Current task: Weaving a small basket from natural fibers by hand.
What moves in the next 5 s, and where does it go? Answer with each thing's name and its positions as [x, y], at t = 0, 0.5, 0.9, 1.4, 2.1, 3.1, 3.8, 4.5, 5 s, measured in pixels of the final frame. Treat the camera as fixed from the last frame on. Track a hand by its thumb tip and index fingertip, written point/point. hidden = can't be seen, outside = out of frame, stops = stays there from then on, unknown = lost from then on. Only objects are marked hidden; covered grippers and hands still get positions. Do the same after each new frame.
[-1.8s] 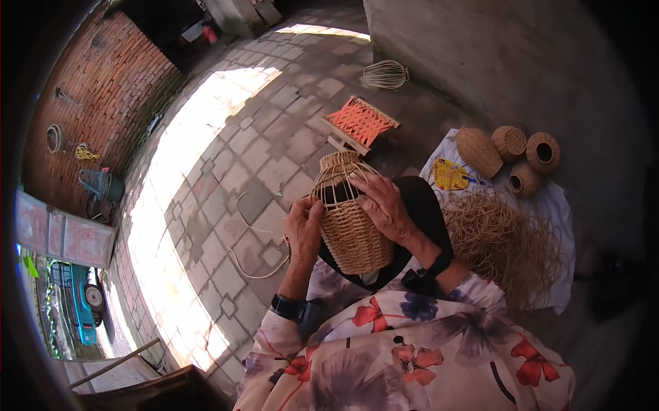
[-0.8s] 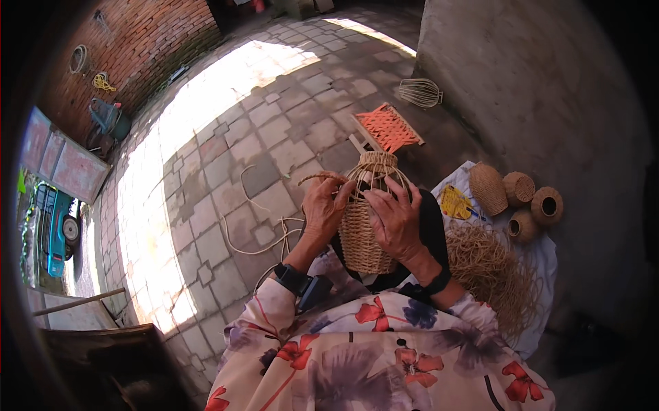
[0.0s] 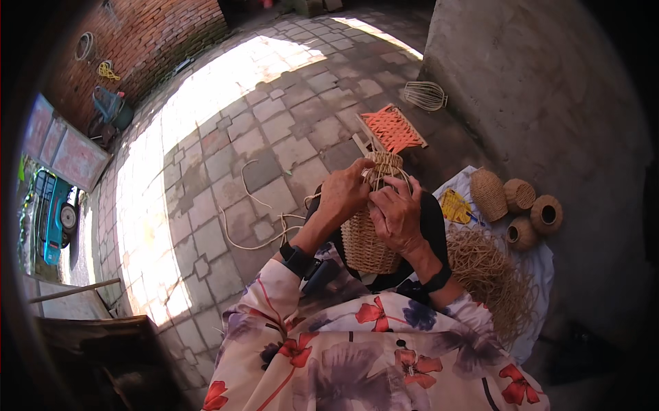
twisted fiber strand: [375, 170] [373, 170] [346, 184] [336, 180] [315, 186] [315, 202] [326, 164] [290, 216] [274, 232]
left hand: [368, 184]/[367, 167] [360, 186]/[360, 166] [345, 189]/[341, 187] [348, 186]/[343, 188] [360, 189]/[350, 187] [338, 207]/[340, 213] [360, 186]/[360, 176] [233, 230]/[235, 230] [194, 278]/[188, 283]
right hand: [374, 205]/[372, 198] [375, 206]/[374, 198] [375, 204]/[374, 195] [398, 197]/[400, 189] [375, 217]/[372, 194] [382, 212]/[380, 199] [380, 213]/[379, 199] [381, 214]/[380, 202] [391, 207]/[392, 190]

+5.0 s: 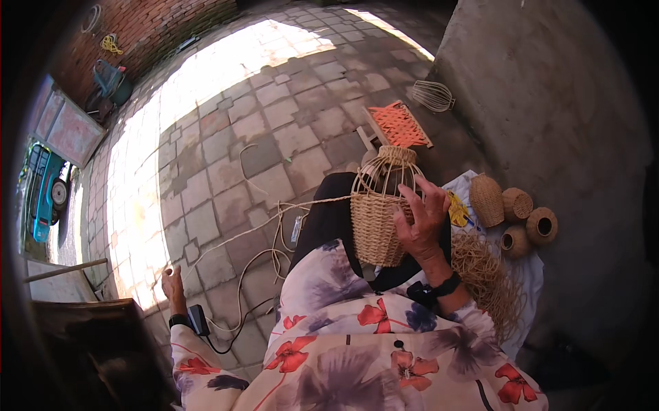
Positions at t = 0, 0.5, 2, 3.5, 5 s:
twisted fiber strand: [273, 218] [321, 207] [346, 241] [373, 198] [329, 196]
left hand: [186, 259]/[180, 264] [358, 233]/[359, 233] [365, 216]/[371, 195] [375, 200]/[374, 200] [390, 225]/[391, 216]
right hand: [403, 206]/[407, 189] [357, 206]/[359, 199] [394, 232]/[395, 227] [380, 205]/[384, 202] [399, 225]/[404, 219]

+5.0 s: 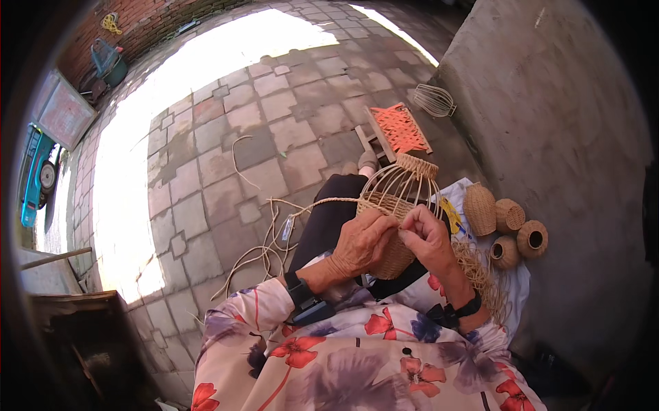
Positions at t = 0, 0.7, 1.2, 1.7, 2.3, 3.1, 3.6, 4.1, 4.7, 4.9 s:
partly woven basket with open ribs: [396, 211] [400, 201] [401, 206] [398, 208] [401, 209] [386, 170] [406, 72] [403, 141] [380, 148] [379, 156]
twisted fiber strand: [329, 200] [345, 209] [345, 196] [400, 220] [403, 228] [392, 196] [428, 80] [436, 177] [404, 130] [399, 135]
left hand: [392, 233]/[394, 224] [423, 236]/[422, 227] [403, 220]/[402, 213] [378, 219]/[377, 217] [365, 212]/[369, 204] [398, 113]/[379, 124] [329, 79]/[339, 93] [345, 158]/[351, 170] [325, 159]/[338, 167] [326, 166]/[341, 174]
right hand: [401, 233]/[406, 228] [428, 230]/[432, 225] [413, 226]/[419, 220] [419, 232]/[425, 231] [448, 221]/[442, 219] [427, 240]/[412, 212] [398, 207]/[389, 184] [407, 200]/[398, 182] [378, 230]/[370, 218] [413, 198]/[415, 179]

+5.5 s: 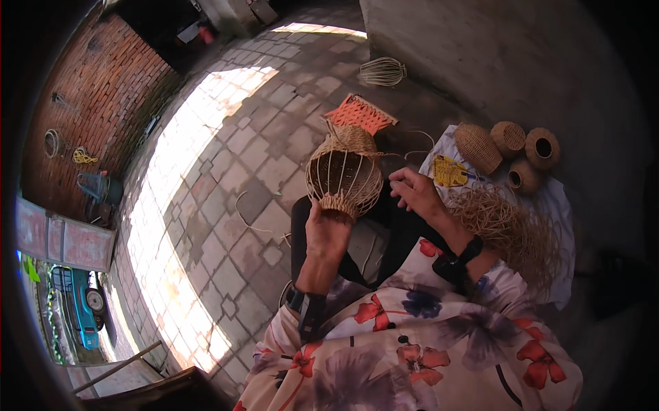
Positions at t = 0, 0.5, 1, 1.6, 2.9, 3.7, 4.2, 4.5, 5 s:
partly woven basket with open ribs: [345, 173] [361, 152] [380, 156] [364, 203] [358, 203] [374, 205] [360, 210] stops
twisted fiber strand: [332, 132] hidden hidden [316, 204] hidden [327, 203] [307, 210] stops
twisted fiber strand: hidden hidden hidden hidden [475, 251] [469, 183] [393, 259] [389, 232] [387, 224]
left hand: [310, 198]/[330, 188] [388, 211]/[384, 199] [362, 235]/[363, 229] [346, 236]/[344, 233] [318, 213]/[328, 212] [332, 223]/[342, 226] [387, 258]/[392, 260] [275, 204]/[279, 205] [151, 245]/[154, 254]
right hand: [393, 184]/[392, 181] [395, 187]/[382, 179] [410, 173]/[411, 172] [363, 191]/[362, 197] [479, 244]/[477, 244] [458, 213]/[454, 203] [400, 277]/[396, 261] [462, 231]/[459, 218] [576, 178]/[572, 177]

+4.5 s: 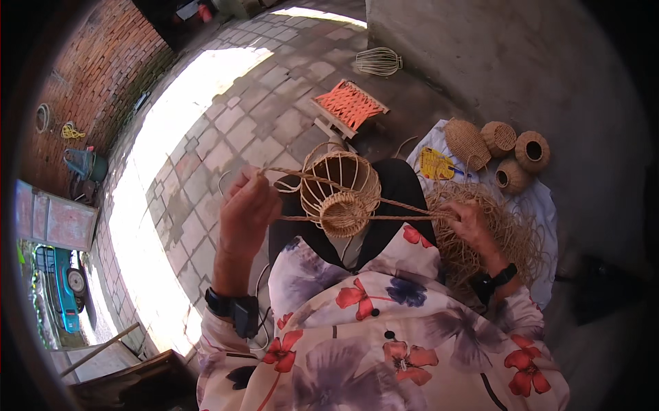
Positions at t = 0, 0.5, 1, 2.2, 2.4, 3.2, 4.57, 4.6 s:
twisted fiber strand: [371, 217] [369, 209] [312, 261] [426, 184] [427, 177] [360, 173] [371, 182] [371, 183]
left hand: [256, 180]/[259, 181] [132, 223]/[134, 233] [249, 175]/[247, 179] [315, 196]/[311, 184] [319, 200]/[320, 190] [339, 199]/[348, 176] [327, 199]/[325, 192] [328, 199]/[327, 191]
right hand: [446, 223]/[444, 210] [564, 182]/[561, 181] [433, 139]/[437, 114] [438, 176]/[437, 180] [428, 182]/[429, 184] [353, 212]/[353, 208] [355, 201]/[357, 202] [357, 201]/[358, 202]

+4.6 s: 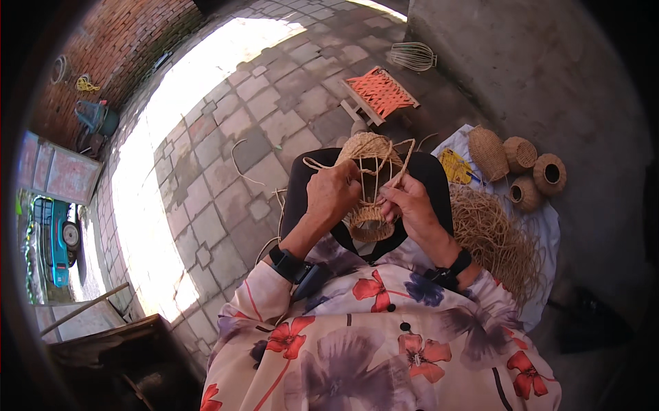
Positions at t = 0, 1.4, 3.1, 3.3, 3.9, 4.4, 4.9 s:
twisted fiber strand: [399, 173] [381, 184] [402, 191] [386, 197] [397, 203] [402, 203] [379, 210]
left hand: [353, 181]/[353, 173] [330, 193]/[329, 183] [225, 221]/[225, 222] [217, 224]/[215, 223] [336, 222]/[337, 206] [344, 219]/[347, 212] [358, 232]/[355, 204]
right hand: [383, 189]/[384, 189] [384, 192]/[387, 190] [558, 170]/[553, 169] [500, 179]/[497, 178] [428, 206]/[423, 208] [441, 202]/[436, 185] [394, 218]/[388, 212]

